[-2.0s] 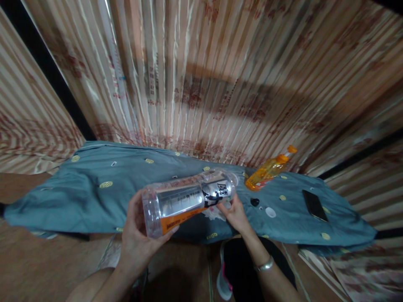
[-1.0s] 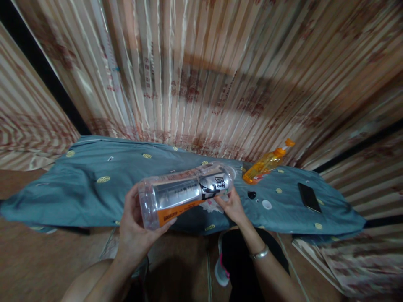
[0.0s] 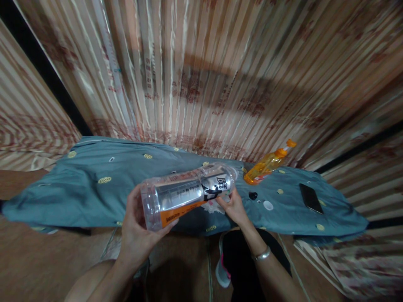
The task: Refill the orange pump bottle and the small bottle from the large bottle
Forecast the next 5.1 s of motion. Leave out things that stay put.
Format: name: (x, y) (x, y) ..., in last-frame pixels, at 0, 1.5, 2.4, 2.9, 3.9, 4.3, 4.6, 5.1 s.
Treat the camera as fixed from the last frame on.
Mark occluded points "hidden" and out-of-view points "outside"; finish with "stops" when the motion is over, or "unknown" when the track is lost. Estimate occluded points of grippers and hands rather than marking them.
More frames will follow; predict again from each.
large clear bottle with silver and orange label: (186, 195) (187, 194) (186, 195) (186, 194) (187, 193) (185, 195) (183, 197) (179, 199)

